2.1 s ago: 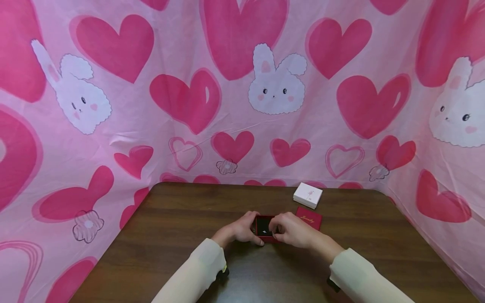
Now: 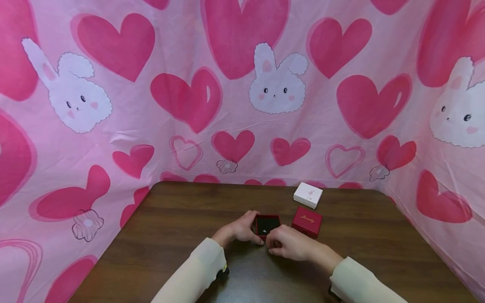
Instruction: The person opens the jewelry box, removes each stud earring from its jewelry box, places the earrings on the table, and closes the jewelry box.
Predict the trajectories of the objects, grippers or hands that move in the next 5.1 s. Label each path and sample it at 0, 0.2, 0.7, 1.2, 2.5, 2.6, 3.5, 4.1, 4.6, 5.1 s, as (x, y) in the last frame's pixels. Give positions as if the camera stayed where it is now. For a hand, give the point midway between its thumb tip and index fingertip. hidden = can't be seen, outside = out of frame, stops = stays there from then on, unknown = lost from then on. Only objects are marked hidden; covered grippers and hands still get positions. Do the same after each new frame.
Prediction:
right hand: (268, 255) (268, 257) (270, 262) (267, 266) (268, 253) (269, 252) (270, 245) (269, 243) (267, 236) (265, 234)

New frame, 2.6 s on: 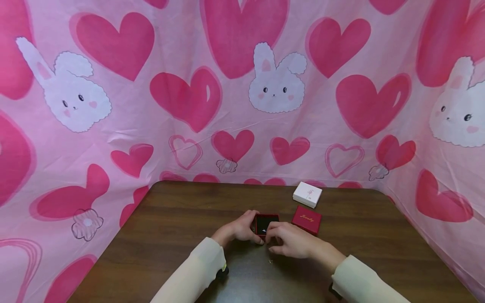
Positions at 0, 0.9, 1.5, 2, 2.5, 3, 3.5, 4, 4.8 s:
right hand: (268, 251) (270, 244) (269, 242) (266, 235) stops

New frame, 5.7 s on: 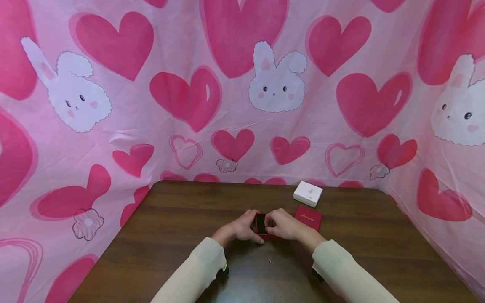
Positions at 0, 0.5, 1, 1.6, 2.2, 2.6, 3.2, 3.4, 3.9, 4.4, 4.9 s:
right hand: (266, 233) (268, 232) (267, 232) (268, 232) (269, 232) (269, 232) (270, 232) (270, 232) (273, 231) (276, 229) (277, 230)

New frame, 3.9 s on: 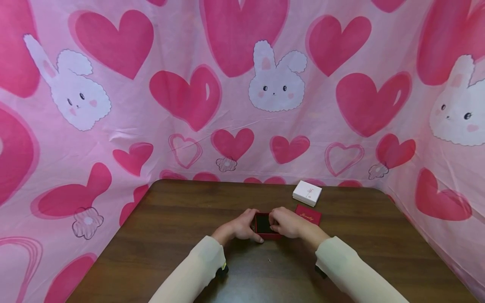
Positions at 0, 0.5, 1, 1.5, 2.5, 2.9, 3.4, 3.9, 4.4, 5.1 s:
right hand: (272, 231) (275, 229) (276, 229) (279, 229) (282, 232) (282, 235) (283, 236) (284, 237) (280, 240) (277, 249)

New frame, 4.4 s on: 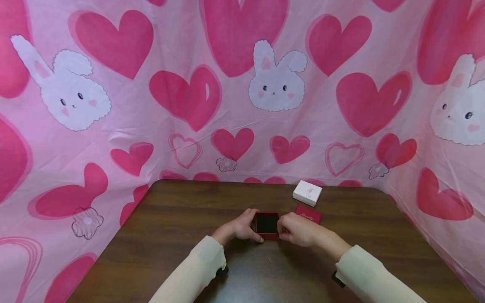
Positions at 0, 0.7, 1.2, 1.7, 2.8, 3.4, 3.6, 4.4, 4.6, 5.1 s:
right hand: (280, 240) (277, 248) (273, 258) (271, 257) (275, 256) (277, 245) (279, 244) (282, 238) (282, 236) (284, 231)

